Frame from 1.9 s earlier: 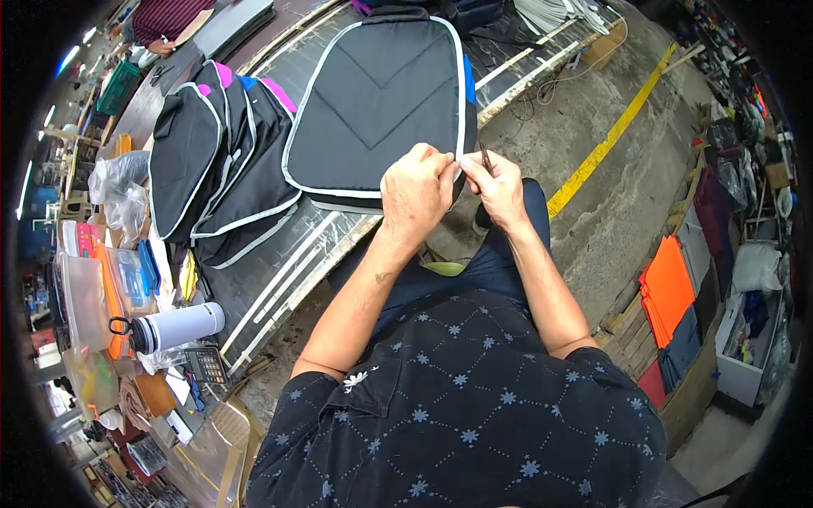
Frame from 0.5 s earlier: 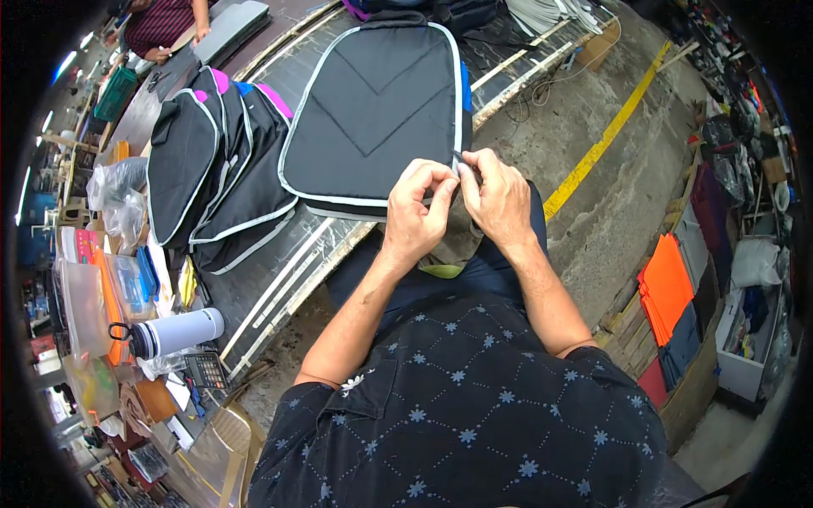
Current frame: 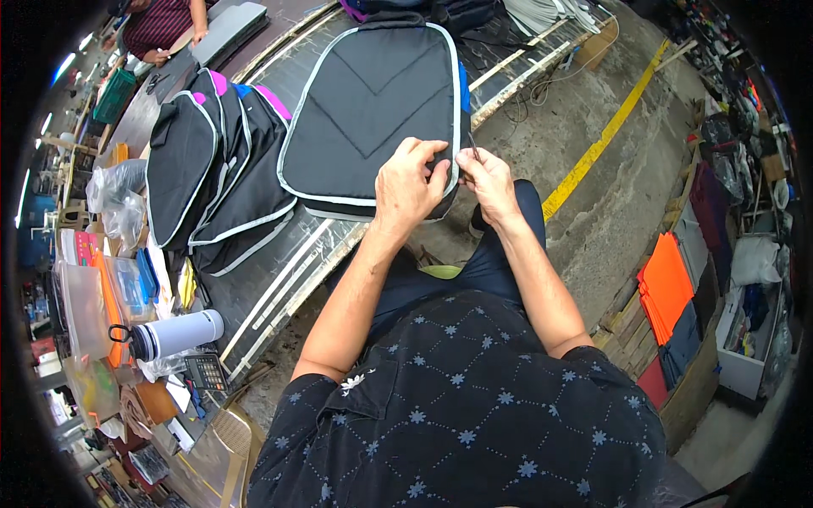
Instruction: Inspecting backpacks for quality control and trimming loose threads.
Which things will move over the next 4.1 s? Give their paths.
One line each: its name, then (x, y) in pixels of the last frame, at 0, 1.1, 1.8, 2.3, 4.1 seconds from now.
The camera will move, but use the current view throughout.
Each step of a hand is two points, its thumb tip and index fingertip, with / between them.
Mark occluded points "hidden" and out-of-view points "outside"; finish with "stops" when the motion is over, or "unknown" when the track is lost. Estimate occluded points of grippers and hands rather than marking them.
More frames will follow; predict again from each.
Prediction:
small dark thread snips: (476, 151) (472, 168) (464, 177) (477, 143) (463, 175)
left hand: (443, 162)/(442, 143) (436, 160)/(439, 160) (438, 163)/(440, 162) (437, 172)/(434, 181) (431, 159)/(436, 163)
right hand: (458, 152)/(456, 158) (463, 170)/(473, 159) (457, 178)/(464, 169) (460, 144)/(459, 149) (456, 177)/(463, 162)

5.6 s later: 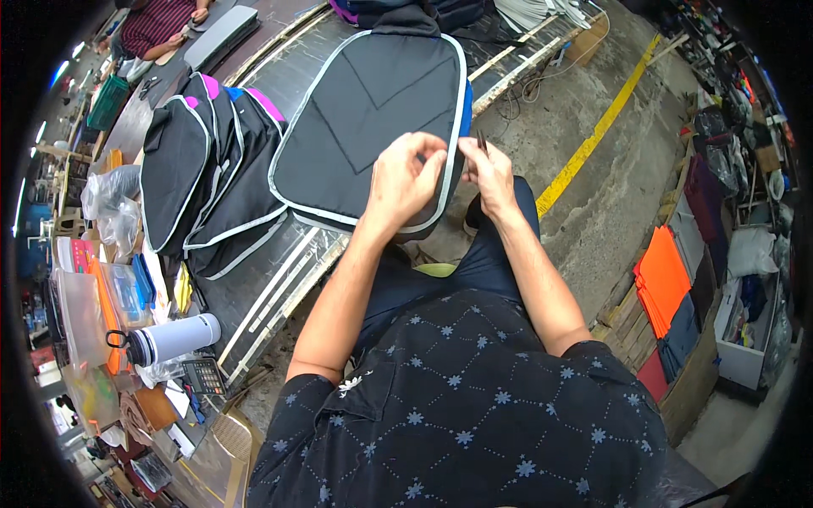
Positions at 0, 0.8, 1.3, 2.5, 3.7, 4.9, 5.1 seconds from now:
small dark thread snips: (483, 146) (478, 150) (466, 139) (486, 141) (469, 155) (457, 158) (471, 150)
left hand: (445, 157)/(439, 148) (445, 129)/(447, 132) (446, 132)/(447, 135) (426, 134)/(425, 133) (439, 144)/(439, 146) (442, 149)/(442, 152) (431, 142)/(434, 149)
right hand: (463, 144)/(457, 149) (458, 143)/(462, 141) (460, 143)/(469, 133) (455, 143)/(469, 141) (463, 157)/(471, 143) (457, 164)/(463, 157) (466, 152)/(474, 143)

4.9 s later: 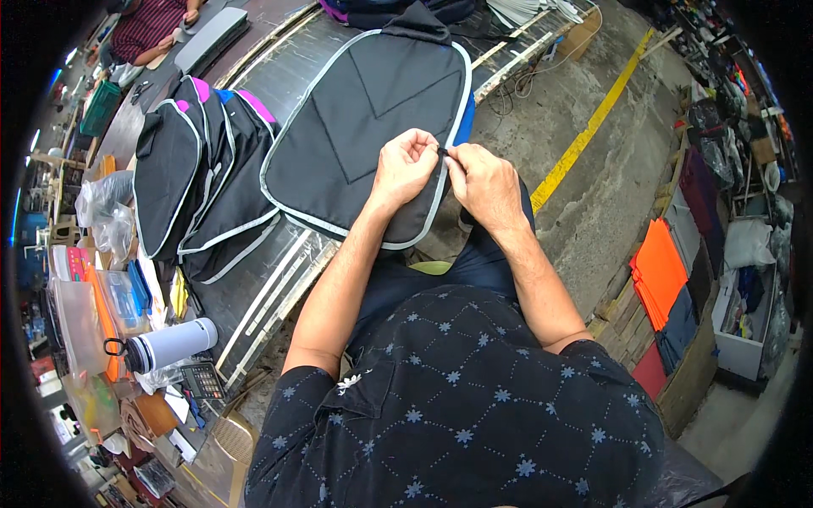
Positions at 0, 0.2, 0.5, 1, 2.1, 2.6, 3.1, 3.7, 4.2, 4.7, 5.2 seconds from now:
small dark thread snips: (448, 155) (463, 146) (473, 167) hidden hidden hidden hidden (465, 184) (457, 185) (466, 177) (469, 176)
left hand: (433, 146)/(433, 149) (422, 139)/(426, 147) (427, 155)/(426, 159) (438, 166)/(436, 167) (429, 170)/(426, 165) (436, 173)/(434, 166) (431, 168)/(431, 160) (433, 173)/(429, 170) (435, 176)/(431, 173) (429, 175)/(428, 170) (437, 180)/(437, 175)
right hand: (449, 161)/(455, 153) (457, 149)/(465, 139) (452, 160)/(457, 154) (450, 166)/(447, 167) (451, 170)/(450, 170) (450, 170)/(447, 172) (450, 170)/(447, 169) (456, 186)/(465, 173) (450, 185)/(458, 180) (450, 174)/(450, 179) (451, 175)/(448, 180)

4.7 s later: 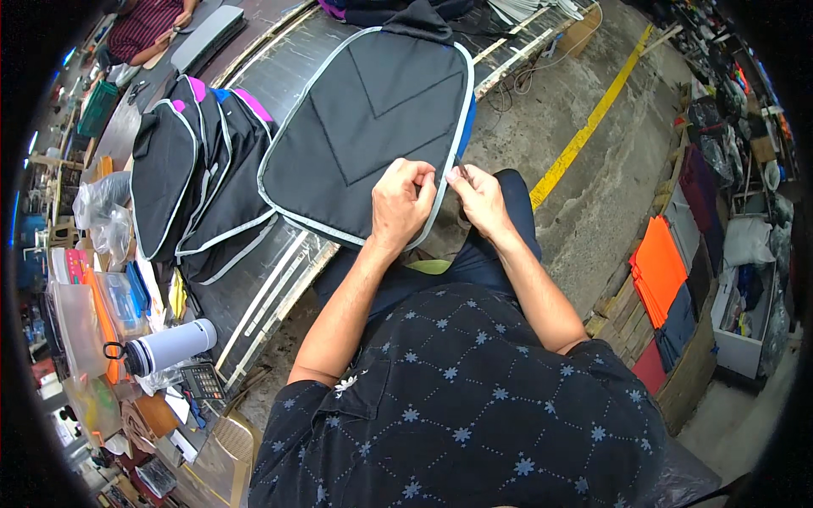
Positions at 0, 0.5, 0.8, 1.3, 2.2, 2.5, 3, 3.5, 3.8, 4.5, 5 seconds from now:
small dark thread snips: (465, 175) (468, 174) (480, 166) (482, 151) (478, 151) (472, 152) (465, 163) (464, 166) (460, 164) (471, 182) (467, 180)
left hand: (428, 173)/(427, 169) (436, 179)/(436, 174) (432, 168)/(431, 164) (446, 157)/(445, 149) (444, 150)/(443, 146) (438, 149)/(436, 152) (440, 151)/(437, 152) (441, 153)/(438, 154) (441, 153)/(439, 152) (421, 175)/(412, 162) (379, 154)/(371, 149)
right hand: (449, 173)/(449, 178) (450, 173)/(447, 179) (459, 161)/(455, 165) (459, 149)/(455, 154) (456, 148)/(454, 154) (455, 147)/(457, 148) (461, 169)/(466, 154) (462, 169)/(467, 159) (458, 170)/(464, 160) (449, 179)/(449, 184) (451, 178)/(453, 185)

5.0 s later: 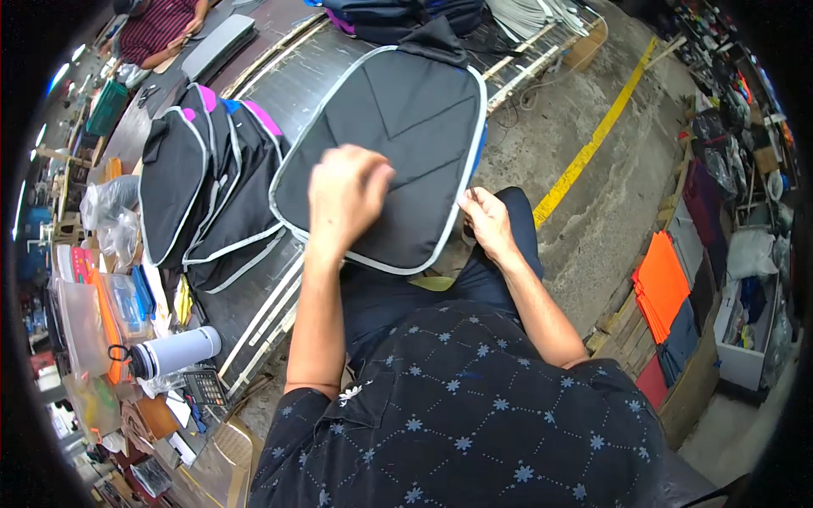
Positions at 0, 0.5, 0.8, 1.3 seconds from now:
small dark thread snips: (473, 199) (507, 179) (511, 118) hidden
left hand: (386, 174)/(379, 168) (289, 198)/(304, 197) (330, 220)/(343, 220) (317, 163)/(333, 180)
right hand: (457, 197)/(458, 204) (482, 173)/(485, 163) (484, 115)/(498, 120) (440, 202)/(454, 216)

